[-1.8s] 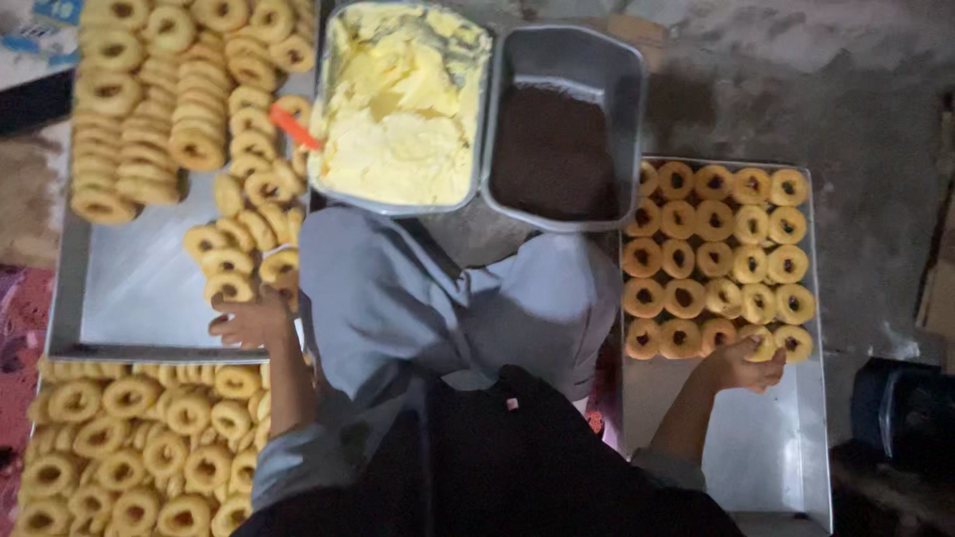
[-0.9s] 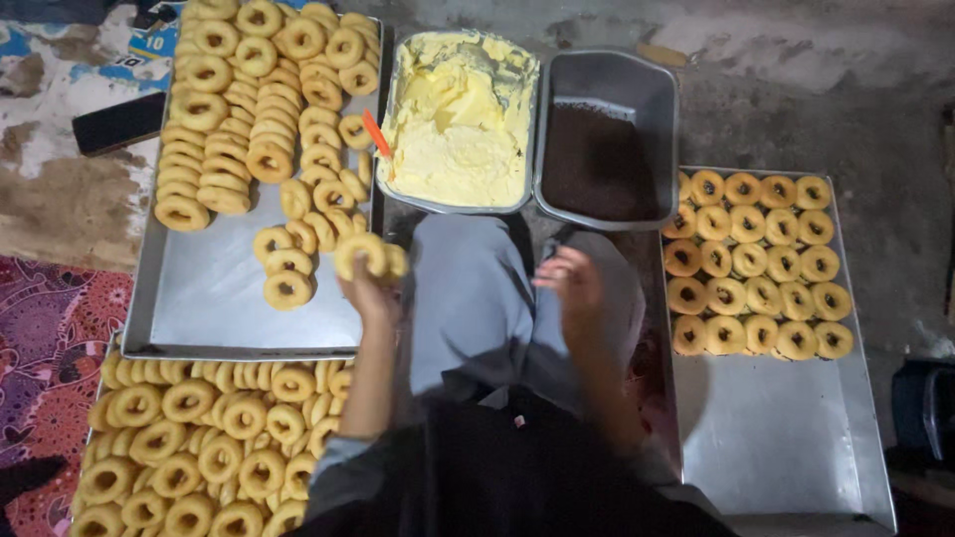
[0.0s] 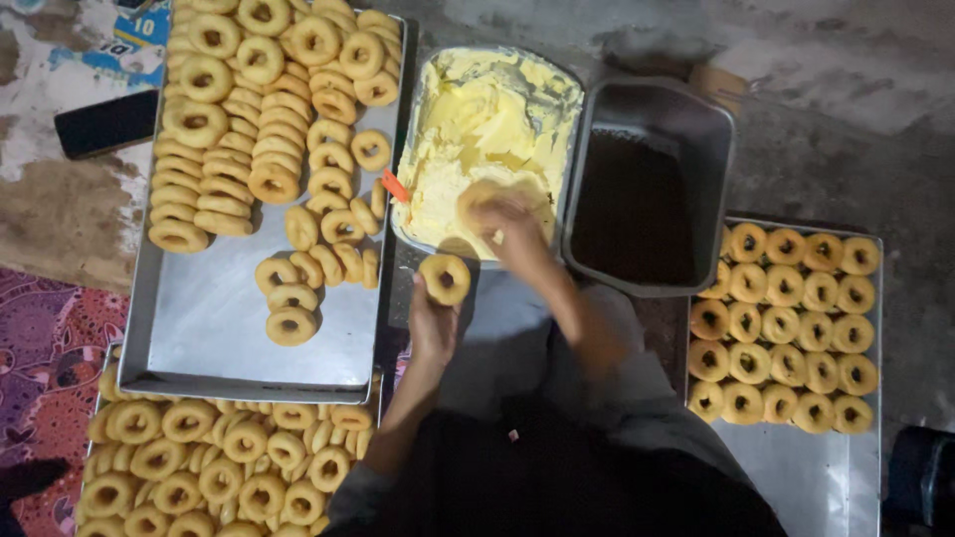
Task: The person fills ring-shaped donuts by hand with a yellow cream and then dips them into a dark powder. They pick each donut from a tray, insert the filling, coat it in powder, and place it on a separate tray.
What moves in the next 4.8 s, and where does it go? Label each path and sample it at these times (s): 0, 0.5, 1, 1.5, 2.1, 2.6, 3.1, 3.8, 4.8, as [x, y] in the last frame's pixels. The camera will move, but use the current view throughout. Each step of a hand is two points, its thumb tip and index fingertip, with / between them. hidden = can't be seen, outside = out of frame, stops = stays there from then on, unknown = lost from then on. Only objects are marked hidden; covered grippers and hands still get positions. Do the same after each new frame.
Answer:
ring donut: [443, 279] [440, 258] [440, 257] [562, 252] [633, 188] [654, 211] [791, 416] [735, 435] [731, 430]
ring donut: [482, 207] [493, 195] [461, 257] [656, 252] [690, 215] [692, 199] [823, 417] [754, 437] [741, 459]
left hand: [412, 275]/[439, 261] [407, 258]/[435, 241] [418, 250]/[443, 235] [535, 240]/[553, 233] [626, 180]/[620, 179] [628, 198]/[647, 198] [601, 252]/[597, 229] [534, 293]/[506, 257] [538, 294]/[511, 258]
right hand: [481, 230]/[476, 208] [478, 229]/[473, 209] [482, 266]/[469, 251] [608, 272]/[606, 255] [687, 220]/[680, 214] [696, 203]/[725, 184] [795, 416]/[797, 406] [707, 379]/[743, 382] [711, 438]/[751, 451]

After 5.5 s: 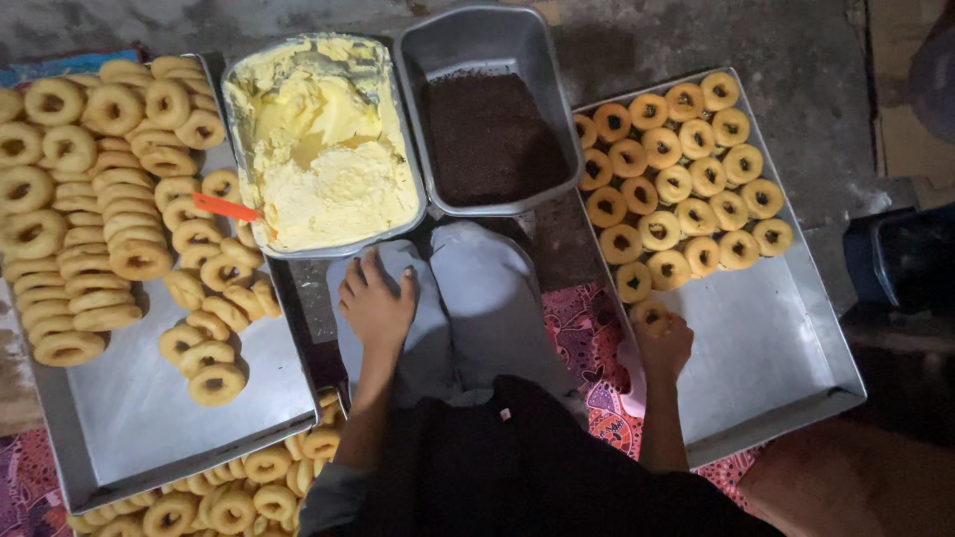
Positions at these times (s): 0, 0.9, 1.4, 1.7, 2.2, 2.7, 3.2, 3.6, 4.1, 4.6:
gray tub of chocolate sprinkles: [486, 110] [486, 110] [486, 110] [486, 110] [486, 110] [482, 100] [501, 93] [491, 98] [480, 119] [477, 125]
ring donut: [245, 301] [245, 301] [245, 301] [245, 301] [245, 301] [245, 301] [245, 301] [245, 301] [224, 288] [262, 306]
ring donut: [266, 297] [266, 297] [266, 297] [266, 297] [266, 297] [266, 297] [266, 297] [266, 297] [248, 281] [289, 303]
left hand: [408, 273]/[366, 250] [406, 268]/[365, 245] [405, 270]/[365, 248] [404, 270]/[364, 249] [404, 267]/[363, 246] [400, 268]/[358, 245] [397, 269]/[355, 245] [398, 269]/[358, 247] [256, 294]/[207, 301] [271, 299]/[257, 301]
right hand: [637, 316]/[667, 313] [637, 360]/[644, 374] [627, 354]/[638, 367] [631, 344]/[639, 358] [630, 360]/[648, 365] [516, 175]/[510, 172] [504, 196]/[505, 198] [501, 194]/[507, 195] [515, 201]/[517, 195] [376, 269]/[368, 245]

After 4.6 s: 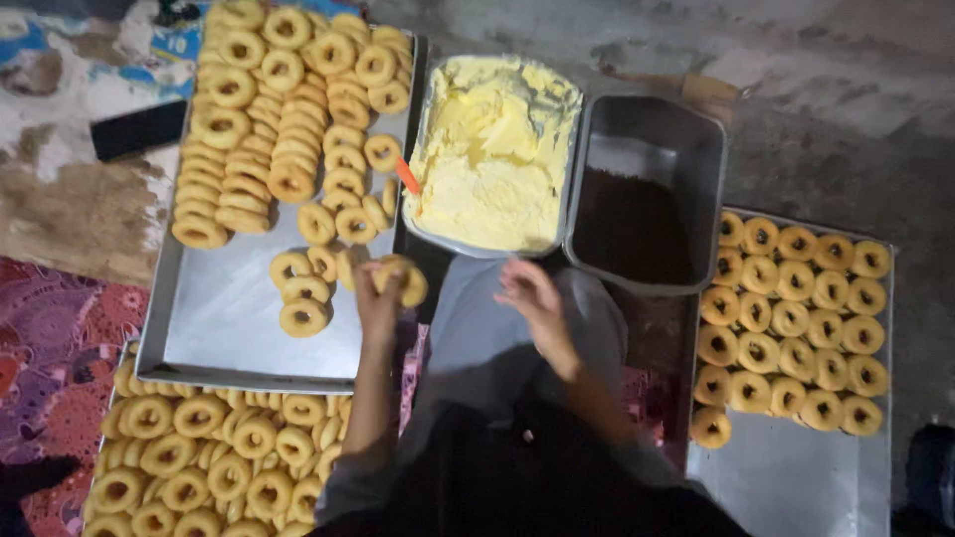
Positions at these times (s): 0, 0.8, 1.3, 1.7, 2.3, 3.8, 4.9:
ring donut: [388, 277] [438, 294] [431, 277] [445, 267] [450, 253] [614, 226] [827, 393]
ring donut: [410, 283] [497, 200] [494, 201] [464, 235] [488, 209] [659, 241] [833, 387]
ring donut: [351, 268] [367, 288] stops
left hand: [398, 275]/[383, 271] [409, 279]/[447, 271] [419, 269]/[429, 262] [415, 259]/[437, 248] [426, 258]/[443, 238] [589, 240]/[585, 245] [514, 251]/[512, 243]
right hand: [512, 290]/[511, 263] [494, 216]/[489, 201] [495, 224]/[485, 211] [474, 252]/[465, 237] [477, 231]/[474, 214] [651, 250]/[654, 245] [807, 392]/[818, 383]

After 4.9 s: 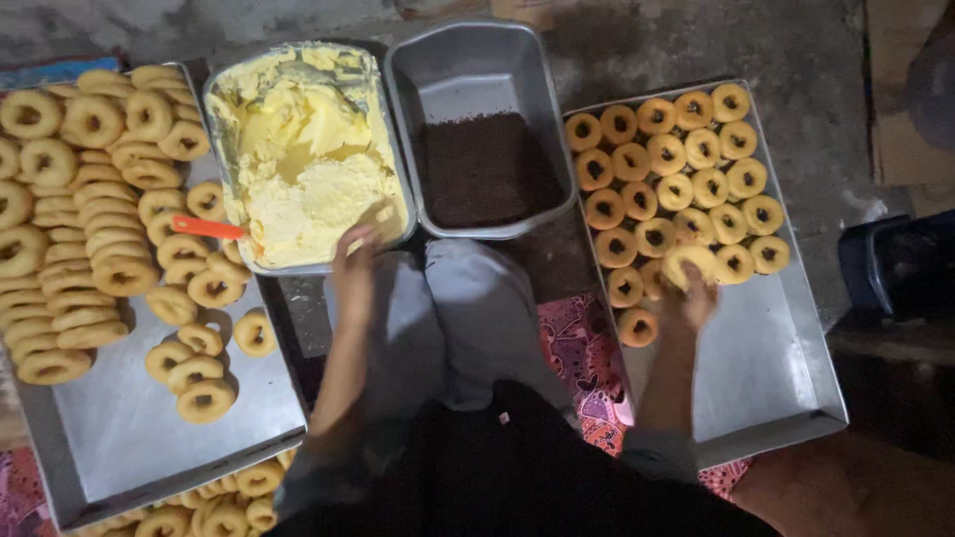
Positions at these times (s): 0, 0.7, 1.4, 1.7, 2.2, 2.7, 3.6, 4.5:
ring donut: [688, 273] [662, 319] stops
ring donut: [691, 265] [662, 317] stops
ring donut: [204, 400] [197, 389] [344, 313] [357, 318] [311, 323] [314, 292] [310, 287] [481, 182]
ring donut: [195, 373] [187, 366] [332, 302] [343, 305] [316, 277] [302, 227] [302, 268] [523, 170]
left hand: [370, 242]/[368, 233] [189, 381]/[176, 392] [364, 320]/[318, 303] [369, 335]/[331, 314] [267, 309]/[301, 289] [270, 297]/[304, 274] [288, 293]/[304, 268] [465, 177]/[463, 182]
right hand: [690, 270]/[699, 257] [667, 299]/[718, 306] [364, 302]/[362, 301] [384, 290]/[381, 291] [338, 296]/[325, 284] [319, 252]/[301, 249] [306, 291]/[291, 277] [536, 167]/[527, 158]

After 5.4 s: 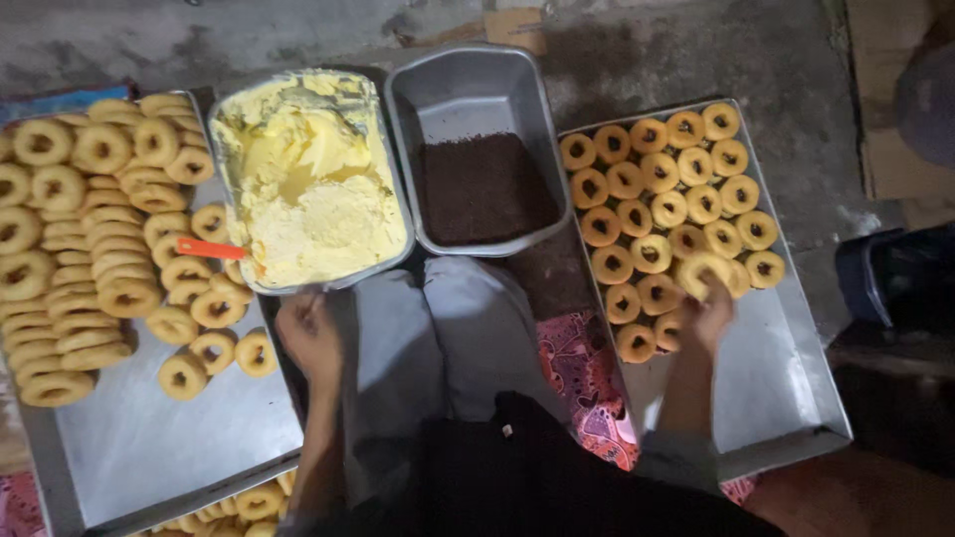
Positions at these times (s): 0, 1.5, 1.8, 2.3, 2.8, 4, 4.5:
ring donut: [701, 280] [681, 342] stops
ring donut: [703, 273] [681, 340] stops
ring donut: [182, 376] [204, 387] [346, 387] [331, 341] [304, 309] [350, 269] [449, 221]
ring donut: [212, 352] [231, 370] [344, 351] [303, 304] [298, 266] [366, 263] [494, 206]
left hand: [329, 303]/[314, 300] [243, 382]/[221, 375] [298, 361]/[324, 347] [294, 325]/[319, 322] [272, 313]/[295, 292] [338, 282]/[352, 262] [446, 231]/[449, 222]
right hand: [709, 283]/[704, 267] [601, 245]/[612, 245] [361, 324]/[350, 305] [329, 318]/[309, 303] [320, 280]/[302, 270] [387, 281]/[371, 265] [504, 210]/[503, 203]

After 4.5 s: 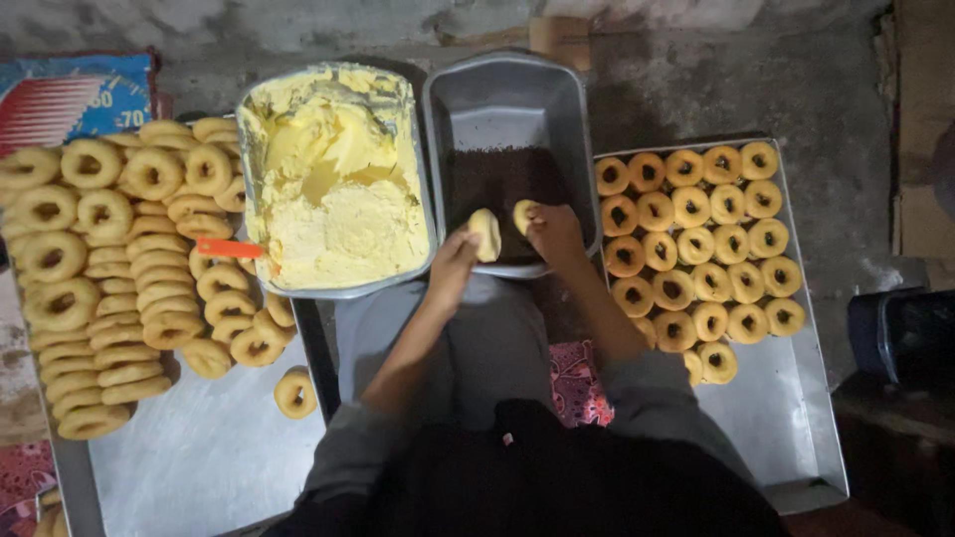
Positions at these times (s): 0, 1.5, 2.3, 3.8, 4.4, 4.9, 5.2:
ring donut: [295, 392] [289, 387] [289, 354] [320, 312] [319, 312] [358, 314] [390, 311]
ring donut: [483, 234] [743, 369] [718, 390] stops
ring donut: [528, 218] [744, 365] [717, 389] stops
ring donut: hidden hidden [314, 331] [329, 243] [319, 280] [379, 250] [408, 242]
left hand: [475, 240]/[478, 230] [298, 377]/[264, 372] [302, 348]/[273, 335] [279, 315]/[316, 285] [294, 312]/[317, 288] [328, 312]/[355, 291] [357, 306]/[390, 288]
right hand: [534, 219]/[533, 211] [747, 352]/[738, 352] [497, 307]/[499, 287] [332, 266]/[318, 254] [332, 297]/[321, 281] [383, 263]/[377, 242] [438, 253]/[432, 222]

